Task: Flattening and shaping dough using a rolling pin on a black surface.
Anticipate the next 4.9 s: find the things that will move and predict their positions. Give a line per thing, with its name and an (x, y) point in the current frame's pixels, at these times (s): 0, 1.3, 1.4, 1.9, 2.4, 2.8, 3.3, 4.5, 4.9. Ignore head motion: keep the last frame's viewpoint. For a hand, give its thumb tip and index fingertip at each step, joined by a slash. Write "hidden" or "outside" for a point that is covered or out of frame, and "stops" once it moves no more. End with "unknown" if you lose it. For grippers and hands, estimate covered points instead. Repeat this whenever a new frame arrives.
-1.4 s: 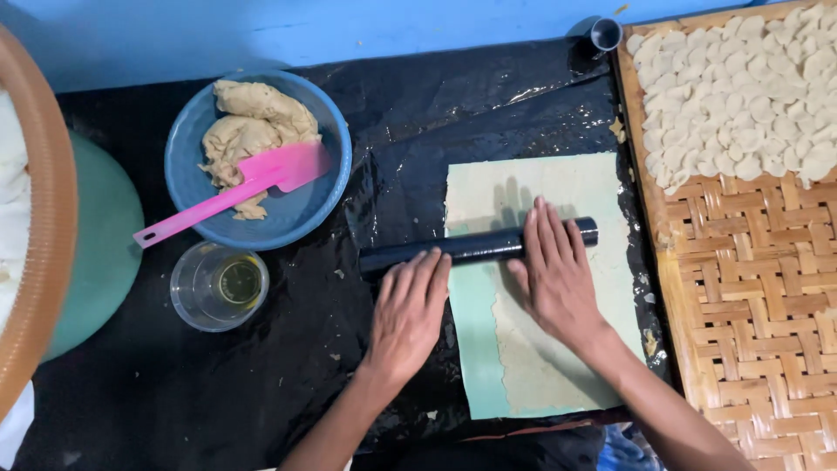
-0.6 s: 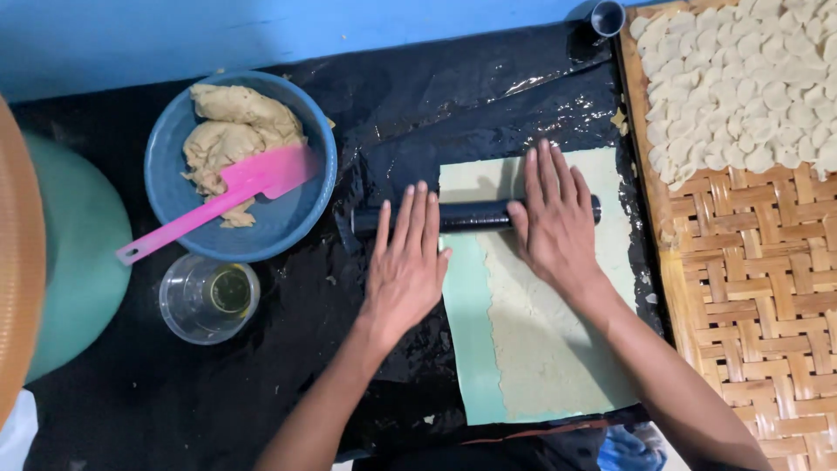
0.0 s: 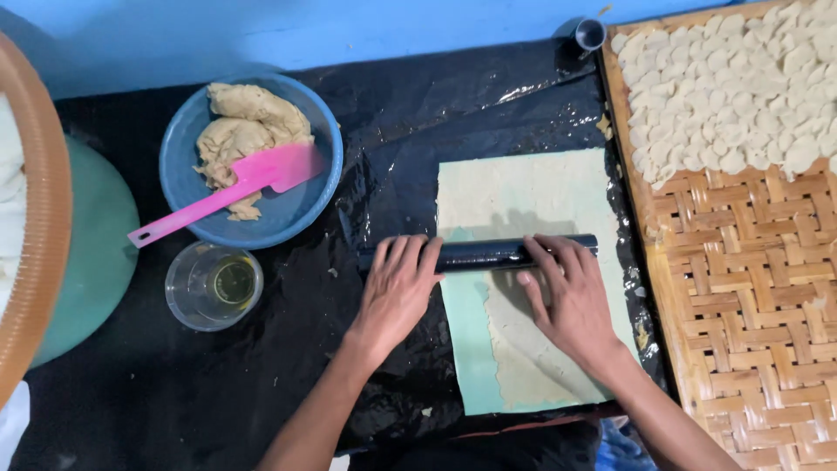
black rolling pin: (479, 254) (484, 262) (487, 265) (374, 176) (376, 191) stops
pink spatula: (235, 191) (235, 191) (235, 191) (235, 191) (228, 183) (237, 178) (262, 187) (271, 195) (259, 185)
green sheet with flattened dough: (534, 283) (534, 283) (534, 283) (526, 243) (522, 237) stops
small dough piece: hidden hidden hidden hidden hidden hidden hidden (331, 152) (377, 141)
left hand: (438, 275)/(433, 237) (442, 301)/(436, 263) (445, 289)/(433, 255) (365, 238)/(336, 225) (244, 179)/(219, 158) (239, 177)/(232, 170) (271, 180)/(268, 181) (280, 180)/(264, 212) (279, 181)/(284, 197)
right hand: (522, 276)/(531, 236) (507, 312)/(534, 254) (489, 395)/(492, 320) (494, 370)/(453, 348) (381, 214)/(376, 191) (335, 153)/(342, 127) (332, 164)/(341, 137) (340, 169)/(361, 121) (382, 150)/(374, 122)

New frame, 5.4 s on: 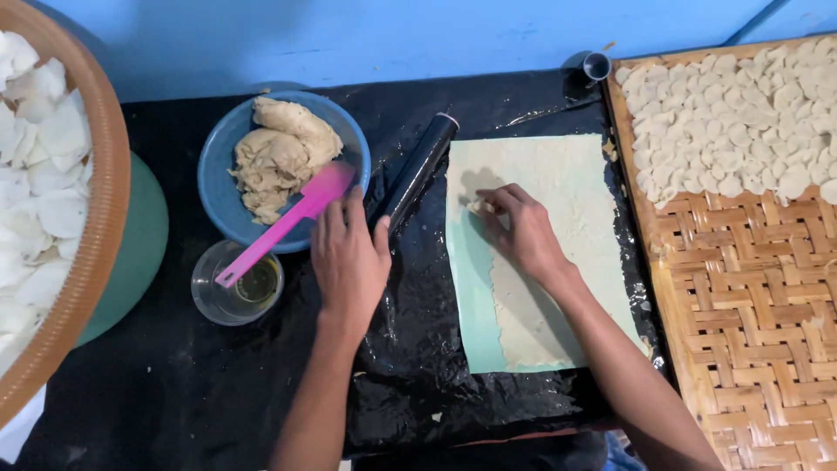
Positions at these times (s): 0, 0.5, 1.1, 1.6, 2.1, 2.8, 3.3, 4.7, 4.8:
black rolling pin: (399, 199) (395, 207) (470, 189) (477, 208) (477, 205) (472, 215) (473, 229) (479, 275) (478, 279)
small dough piece: (476, 205) (470, 211) (477, 216) (478, 225) (478, 225) hidden hidden hidden hidden
left hand: (385, 220)/(360, 198) (393, 247)/(372, 212) (425, 217)/(431, 177) (439, 222)/(457, 189) (470, 187)/(450, 152) (457, 228)/(459, 191) (469, 234)/(449, 188) (443, 308)/(451, 268) (453, 294)/(446, 260)
right hand: (488, 214)/(479, 195) (478, 225)/(474, 206) (492, 239)/(483, 217) (515, 193)/(520, 157) (513, 165)/(525, 125) (516, 188)/(533, 145) (509, 190)/(516, 152) (521, 313)/(538, 265) (520, 320)/(534, 274)

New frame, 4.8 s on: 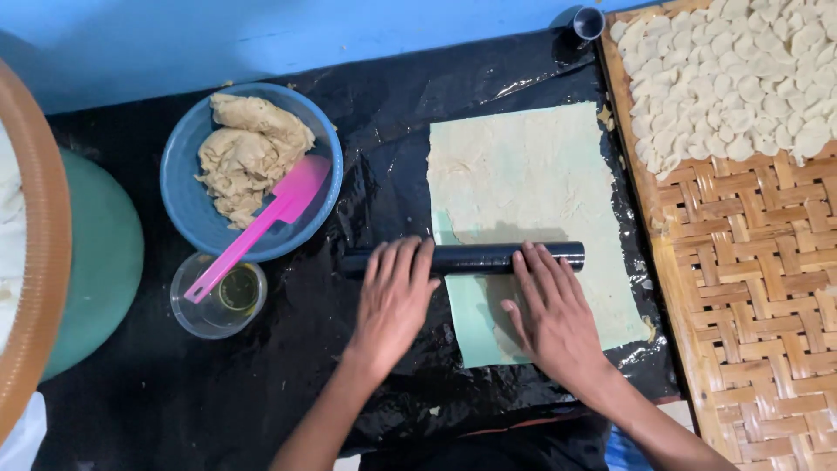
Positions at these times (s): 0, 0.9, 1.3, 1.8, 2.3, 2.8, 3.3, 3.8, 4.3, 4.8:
black rolling pin: (464, 259) (466, 163) (467, 207) (459, 194) (464, 198) (477, 246) (482, 284) (480, 261) (473, 205) (477, 249)
left hand: (435, 278)/(425, 244) (446, 169)/(416, 126) (438, 253)/(419, 203) (428, 214)/(425, 177) (442, 184)/(414, 144) (448, 287)/(428, 236) (454, 306)/(444, 264) (463, 284)/(440, 233) (446, 147)/(405, 106) (457, 247)/(423, 199)
right hand: (506, 302)/(520, 252) (507, 149)/(535, 102) (512, 241)/(529, 192) (526, 167)/(533, 159) (503, 163)/(520, 117) (516, 262)/(541, 213) (530, 290)/(541, 260) (509, 265)/(525, 214) (499, 135)/(520, 94) (511, 228)/(532, 178)

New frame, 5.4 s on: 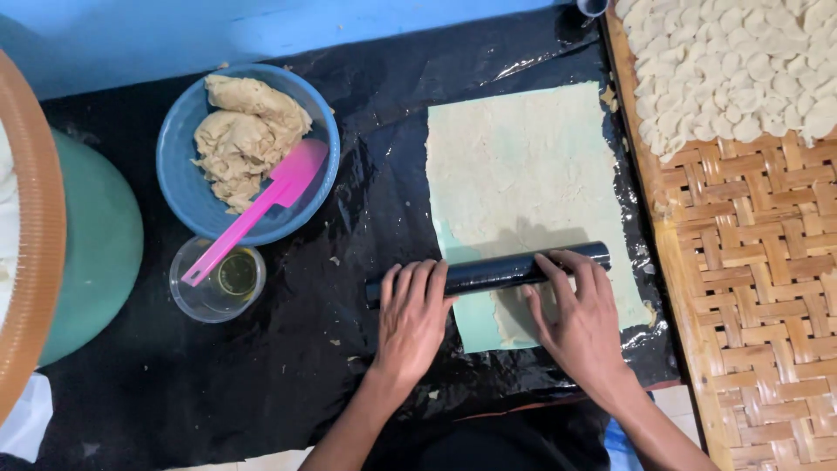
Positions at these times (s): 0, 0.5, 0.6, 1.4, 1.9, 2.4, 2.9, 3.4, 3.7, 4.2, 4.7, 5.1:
black rolling pin: (488, 273) (449, 220) (440, 204) (428, 178) (432, 178) (431, 179) (432, 177) (433, 178) (433, 179) (427, 184) stops
pink spatula: (262, 205) (262, 205) (262, 205) (246, 163) (244, 164) (235, 171) (240, 148) (239, 160) (255, 159) (248, 174) (245, 174) (230, 152)
small dough piece: hidden hidden hidden hidden hidden (253, 119) (253, 119) (253, 119) (287, 143) (258, 176) (258, 180) (283, 144)
left hand: (454, 299)/(442, 262) (396, 236)/(373, 207) (306, 195)/(283, 185) (255, 163)/(258, 166) (266, 147)/(267, 158) (241, 167)/(234, 165) (259, 144)/(263, 143) (259, 147)/(254, 154) (274, 155)/(279, 153) (266, 167)/(247, 202) (265, 167)/(246, 203) (253, 165)/(227, 146)
right hand: (529, 290)/(544, 253) (476, 223)/(482, 178) (468, 191)/(475, 149) (426, 149)/(431, 109) (427, 148)/(433, 112) (426, 147)/(431, 108) (427, 148)/(432, 109) (430, 147)/(434, 108) (431, 148)/(436, 111) (419, 139)/(432, 97) (300, 163)/(324, 133) (324, 124)/(344, 126)

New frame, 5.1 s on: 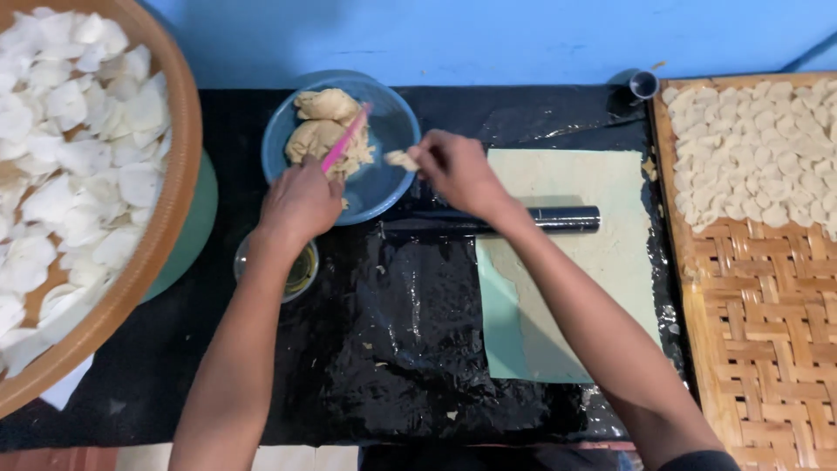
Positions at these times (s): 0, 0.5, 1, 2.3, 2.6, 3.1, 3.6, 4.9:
black rolling pin: (490, 222) (494, 220) (500, 180) (510, 257) (507, 254) (513, 219) (510, 252) (519, 281)
pink spatula: (323, 166) (335, 180) stops
small dough piece: (400, 160) (519, 252) (501, 243) hidden hidden (507, 265) (507, 265) hidden
left hand: (341, 180)/(319, 161) (462, 243)/(463, 206) (460, 227)/(443, 194) (480, 277)/(486, 239) (493, 265)/(476, 217) (491, 178)/(467, 134) (477, 268)/(480, 229) (485, 313)/(487, 266)
right hand: (412, 155)/(425, 161) (530, 256)/(525, 241) (498, 254)/(504, 237) (534, 257)/(543, 212) (530, 243)/(541, 201) (539, 158)/(562, 123) (542, 250)/(568, 205) (553, 299)/(573, 258)

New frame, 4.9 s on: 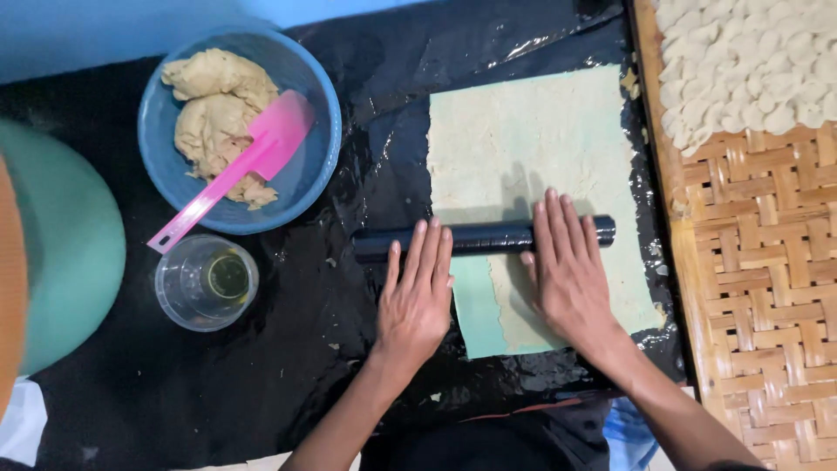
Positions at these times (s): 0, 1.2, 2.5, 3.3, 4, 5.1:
black rolling pin: (484, 239) (501, 144) (504, 205) (502, 259) (511, 227) (508, 221)
left hand: (451, 280)/(444, 230) (470, 158)/(443, 126) (457, 226)/(449, 163) (450, 276)/(451, 234) (486, 227)/(456, 168) (472, 200)/(446, 146)
right hand: (525, 253)/(544, 201) (526, 90)/(551, 30) (543, 169)/(554, 129) (535, 284)/(550, 238) (531, 218)/(551, 170) (534, 200)/(563, 147)

